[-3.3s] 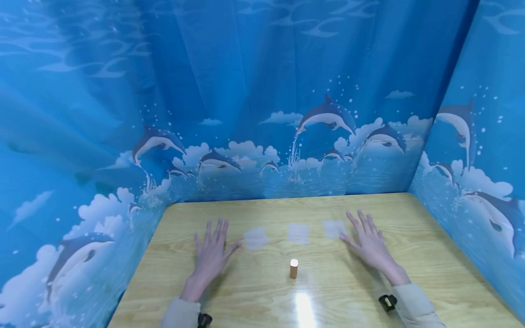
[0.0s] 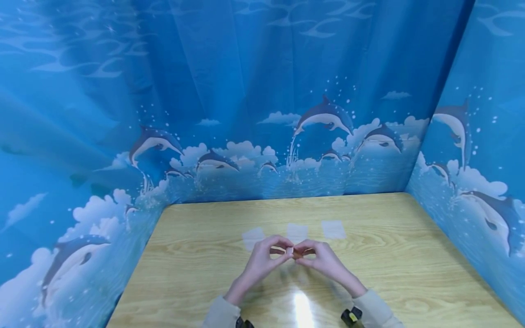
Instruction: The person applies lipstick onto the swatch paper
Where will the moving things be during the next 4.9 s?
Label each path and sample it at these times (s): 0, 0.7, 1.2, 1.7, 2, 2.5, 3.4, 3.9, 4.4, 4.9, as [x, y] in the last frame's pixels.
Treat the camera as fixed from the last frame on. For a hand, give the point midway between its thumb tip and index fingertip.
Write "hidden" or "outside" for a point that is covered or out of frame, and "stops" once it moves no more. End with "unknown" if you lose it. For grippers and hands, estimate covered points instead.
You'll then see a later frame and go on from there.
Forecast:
red lipstick in gold tube: [299, 255] [302, 242] [301, 240] [300, 240] [300, 241] [301, 241] [309, 234] stops
gold lipstick cap: [290, 251] [289, 241] [287, 241] [285, 241] [286, 241] [286, 241] [271, 234] [267, 234] [262, 234] [246, 232]
left hand: [293, 251] [284, 241] [283, 242] [289, 243] [289, 244] [289, 244] [275, 236] [272, 234] [266, 232] [250, 231]
right hand: [293, 256] [295, 243] [294, 241] [292, 241] [293, 243] [294, 243] [309, 236] stops

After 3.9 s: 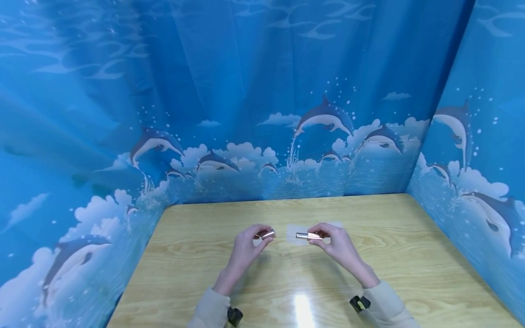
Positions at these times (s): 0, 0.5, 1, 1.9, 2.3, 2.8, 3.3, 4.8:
red lipstick in gold tube: [308, 236] [308, 237] [310, 237] [311, 238] [311, 239] [311, 239] [312, 239] [294, 237]
gold lipstick cap: [267, 235] [262, 235] [246, 233] [226, 239] [226, 242] stops
left hand: [272, 235] [266, 233] [250, 232] [229, 239] [228, 245] [228, 242] [226, 227] [284, 232]
right hand: [308, 238] [308, 239] [309, 239] [310, 240] [311, 241] [310, 241] [311, 241] [294, 240]

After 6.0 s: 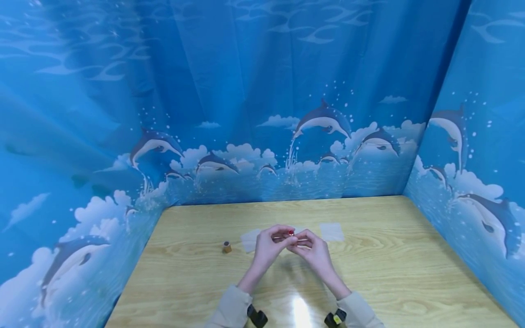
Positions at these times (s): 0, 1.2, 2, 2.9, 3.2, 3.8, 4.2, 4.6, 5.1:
red lipstick in gold tube: [293, 238] [293, 239] [292, 239] [295, 240] [294, 240] [292, 240] [294, 235] [296, 233] [307, 229]
left hand: [295, 233] [294, 233] [293, 233] [297, 234] [296, 235] [296, 233] [297, 230] [296, 227] [285, 223]
right hand: [289, 243] [290, 243] [290, 244] [291, 244] [291, 245] [292, 242] [293, 240] [296, 237] [307, 231]

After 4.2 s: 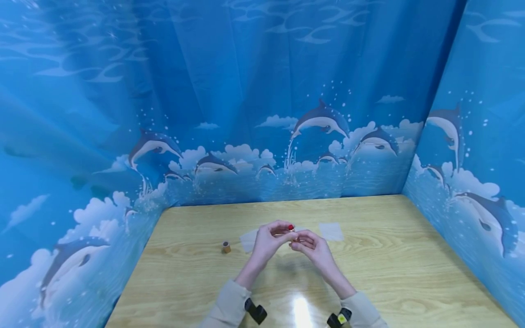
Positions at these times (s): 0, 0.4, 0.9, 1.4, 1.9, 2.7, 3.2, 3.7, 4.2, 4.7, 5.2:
red lipstick in gold tube: [293, 235] [294, 233] [306, 229] [307, 228] [307, 229] [301, 228] [294, 224] [282, 220] [265, 223] [256, 229] [252, 233]
left hand: [295, 230] [294, 226] [283, 223] [270, 230] [259, 246] [254, 258] stops
right hand: [292, 240] [294, 236] [305, 231] [309, 230] [308, 229] [302, 226] [295, 221] [281, 216] [263, 219] [252, 226] [245, 229]

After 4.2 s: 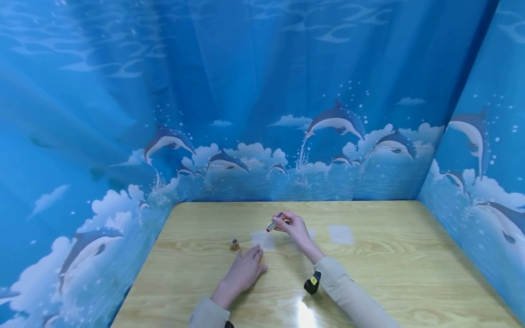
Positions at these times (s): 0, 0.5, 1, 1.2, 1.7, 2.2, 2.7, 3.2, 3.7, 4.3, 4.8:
red lipstick in gold tube: [276, 223] [266, 229] [262, 232] [261, 234] [260, 234] [260, 235] [262, 235] [265, 234] [267, 233] [270, 232] [271, 232]
right hand: [273, 219] [262, 225] [254, 227] [254, 230] [252, 232] [251, 233] [253, 233] [256, 232] [258, 231] [261, 231] [262, 230]

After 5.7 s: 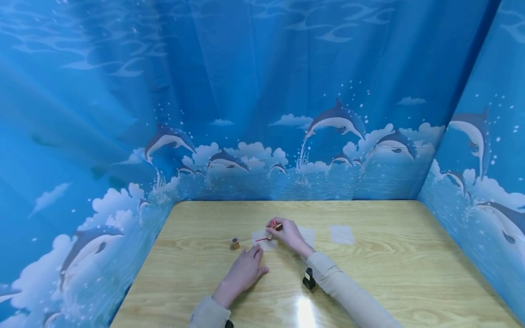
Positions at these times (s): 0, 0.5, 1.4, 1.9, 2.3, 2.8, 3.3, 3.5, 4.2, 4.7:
red lipstick in gold tube: [274, 231] [277, 229] [287, 232] [296, 230] [303, 227] [310, 226] [314, 225] [314, 225] [317, 225] [312, 222]
left hand: [264, 260] [264, 259] [264, 259] [265, 256] [268, 252] [280, 249] [297, 250] [301, 252] [303, 255] [305, 257]
right hand: [266, 228] [270, 225] [283, 228] [292, 224] [300, 222] [308, 222] [312, 221] [313, 221] [315, 220] [310, 218]

